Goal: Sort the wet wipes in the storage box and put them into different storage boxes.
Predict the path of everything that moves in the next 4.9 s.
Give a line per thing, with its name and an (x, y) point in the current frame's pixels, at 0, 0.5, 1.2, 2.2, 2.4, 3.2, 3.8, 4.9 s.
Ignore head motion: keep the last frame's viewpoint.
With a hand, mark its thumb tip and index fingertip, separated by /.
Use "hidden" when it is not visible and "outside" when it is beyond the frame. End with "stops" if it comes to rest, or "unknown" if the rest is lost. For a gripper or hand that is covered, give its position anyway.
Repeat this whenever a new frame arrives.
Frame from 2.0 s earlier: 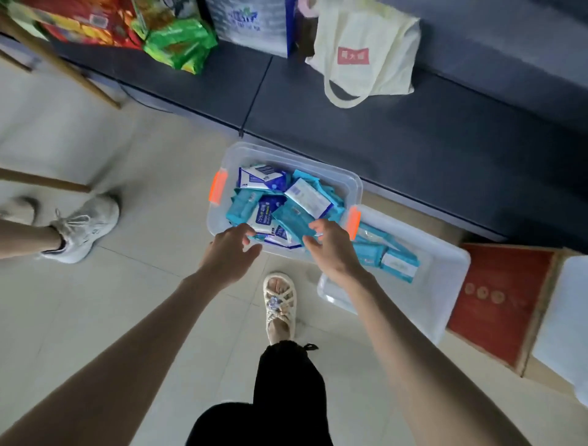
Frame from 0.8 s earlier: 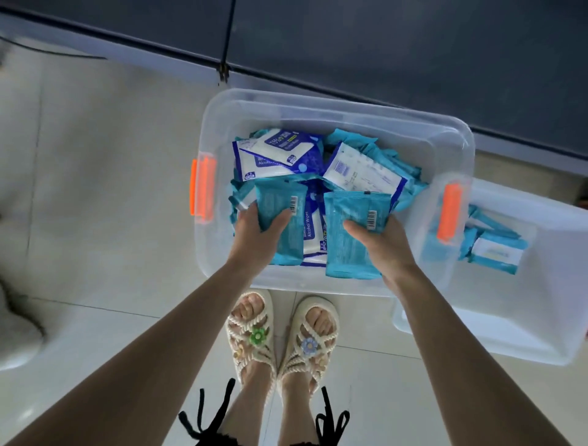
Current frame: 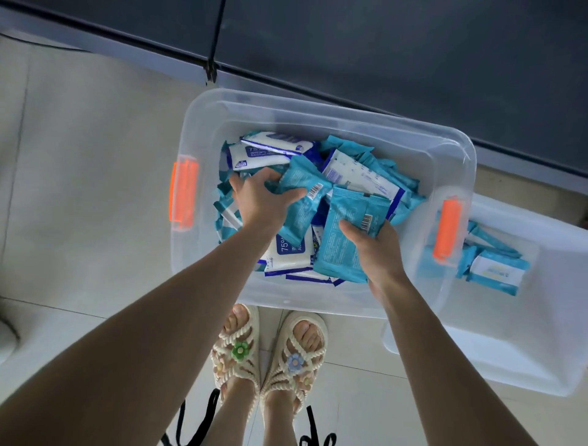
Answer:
bunch of teal wet wipe packs: (301, 198) (290, 214) (275, 244) (253, 265) (237, 236) (412, 380) (540, 347) (448, 273)
bunch of teal wet wipe packs: (350, 234) (351, 243) (333, 254) (341, 251) (350, 249) (523, 394) outside (486, 290)
left hand: (309, 188)/(287, 185) (289, 201)/(283, 206) (287, 246)/(268, 207) (266, 260)/(256, 222) (252, 226)/(229, 209) (462, 386)/(451, 336) (563, 359)/(527, 318) (445, 268)/(455, 242)
right hand: (340, 218)/(345, 210) (339, 227)/(349, 219) (324, 240)/(326, 226) (336, 238)/(340, 225) (344, 233)/(349, 222) (525, 374)/(499, 338) outside (497, 287)/(487, 261)

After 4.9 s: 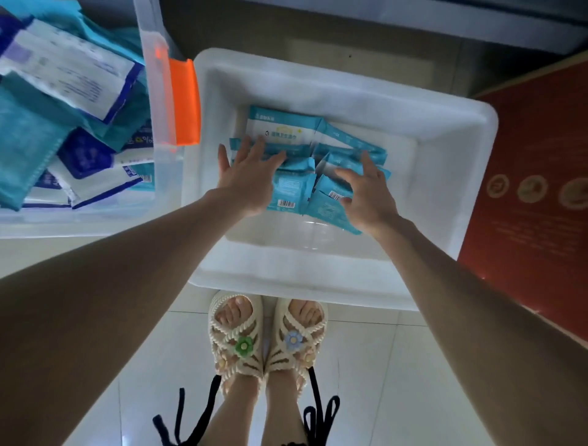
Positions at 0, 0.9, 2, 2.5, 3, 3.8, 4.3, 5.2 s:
bunch of teal wet wipe packs: (283, 186) (263, 183) stops
bunch of teal wet wipe packs: (5, 135) (5, 135) outside (10, 59) (21, 82) (25, 75) (36, 88) (35, 109)
bunch of teal wet wipe packs: hidden hidden hidden (70, 116) (76, 100) (115, 76) (108, 88) (110, 110)
blue-white alcohol wipe pack: (72, 69) (72, 69) (72, 69) (72, 69) (59, 39) outside outside outside
left hand: (270, 178)/(284, 143) outside outside (13, 70)/(4, 3) (19, 80)/(15, 32) (19, 87)/(4, 51) (38, 101)/(36, 54) (28, 137)/(35, 65)
right hand: (347, 193)/(335, 163) (49, 157)/(78, 122) (26, 97)/(45, 93) (45, 106)/(73, 86) (49, 115)/(72, 91) (104, 80)/(143, 57) (97, 89)/(130, 81) (115, 127)/(131, 101)

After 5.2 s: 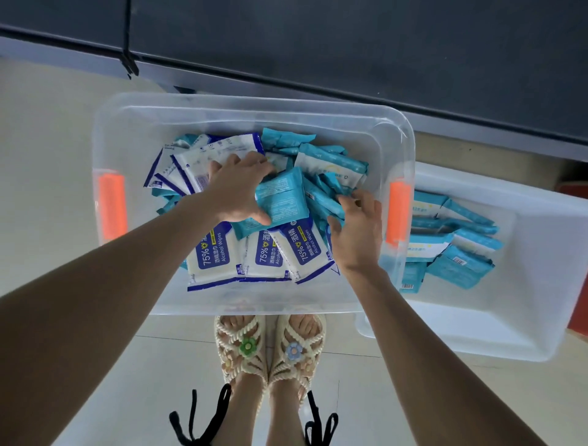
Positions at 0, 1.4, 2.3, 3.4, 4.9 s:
bunch of teal wet wipe packs: (276, 200) (284, 299) (483, 309) (419, 276) (416, 275)
bunch of teal wet wipe packs: (325, 200) (347, 280) (533, 311) (451, 282) (457, 284)
bunch of blue-white alcohol wipe packs: (213, 252) (213, 252) (213, 252) (213, 252) (212, 238)
bunch of blue-white alcohol wipe packs: (301, 246) (301, 246) (301, 246) (301, 246) (303, 226)
left hand: (272, 222)/(272, 166) (331, 339)/(329, 290) (524, 330)/(498, 295) (435, 260)/(436, 227) (233, 245)/(190, 236)
right hand: (331, 215)/(340, 195) (351, 361)/(347, 291) outside (480, 273)/(475, 244) (291, 233)/(324, 223)

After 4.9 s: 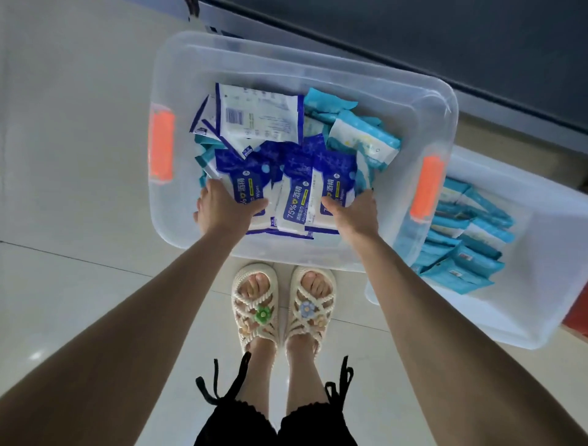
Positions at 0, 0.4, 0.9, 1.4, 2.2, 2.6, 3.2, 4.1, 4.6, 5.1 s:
bunch of blue-white alcohol wipe packs: (246, 189) (263, 191) (247, 196) (260, 200) (274, 205) (300, 360) hidden hidden hidden outside
bunch of blue-white alcohol wipe packs: (332, 191) (326, 181) (333, 160) (314, 182) (338, 193) (523, 251) hidden hidden outside outside
left hand: (265, 198)/(225, 185) (268, 186)/(242, 161) (256, 194)/(240, 177) (268, 195)/(265, 184) (289, 216)/(288, 187) unknown
right hand: (321, 195)/(351, 191) (319, 190)/(326, 192) (328, 177)/(333, 182) (320, 182)/(322, 197) (321, 213)/(326, 206) outside/(541, 259) unknown

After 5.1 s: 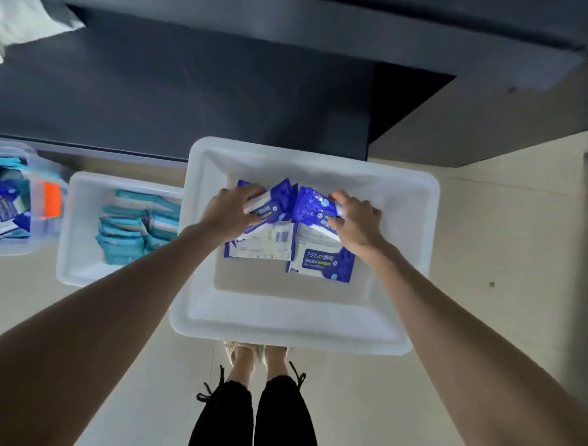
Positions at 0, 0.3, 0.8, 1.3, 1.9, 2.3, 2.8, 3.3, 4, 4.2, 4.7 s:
bunch of blue-white alcohol wipe packs: (266, 205) (272, 202) (268, 203) (239, 210) stops
bunch of blue-white alcohol wipe packs: (318, 211) (321, 206) (318, 208) (337, 216) (337, 216) hidden hidden hidden hidden hidden hidden
left hand: (262, 215)/(260, 192) (270, 204)/(269, 172) (268, 205)/(261, 181) (120, 210)/(113, 164) outside outside outside outside outside outside outside
right hand: (332, 213)/(332, 195) (329, 206)/(325, 181) (317, 217)/(319, 192) (202, 204)/(208, 171) outside outside outside outside/(3, 212) outside outside outside

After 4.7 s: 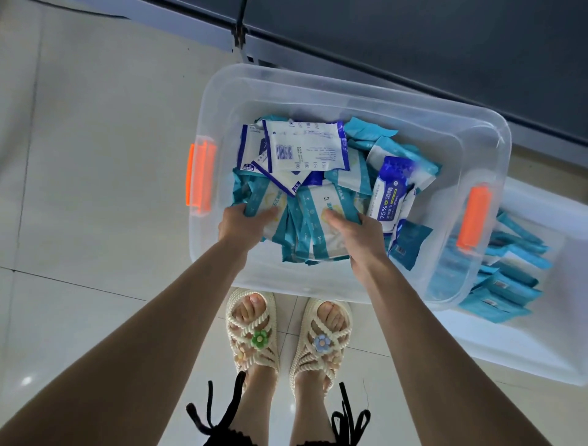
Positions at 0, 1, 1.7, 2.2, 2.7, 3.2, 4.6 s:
bunch of teal-white wet wipe packs: (266, 204) (400, 333) (587, 337) (494, 239) (489, 233) (495, 230) (495, 230)
bunch of teal-white wet wipe packs: (328, 219) (571, 332) outside (535, 269) (522, 257) (531, 260) (531, 260)
blue-white alcohol wipe pack: (306, 146) (306, 146) (306, 146) (306, 146) (306, 146) (306, 146) (304, 159)
blue-white alcohol wipe pack: (402, 213) (402, 213) (402, 213) (402, 213) (402, 213) (402, 213) (379, 203)
left hand: (278, 205)/(265, 204) outside/(470, 316) outside (505, 245)/(507, 219) (497, 248)/(499, 221) (496, 285)/(477, 256) (308, 172)/(274, 170)
right hand: (323, 211)/(329, 212) outside/(507, 282) outside (543, 272)/(543, 255) (531, 264)/(541, 236) (567, 273)/(555, 247) (368, 197)/(394, 203)

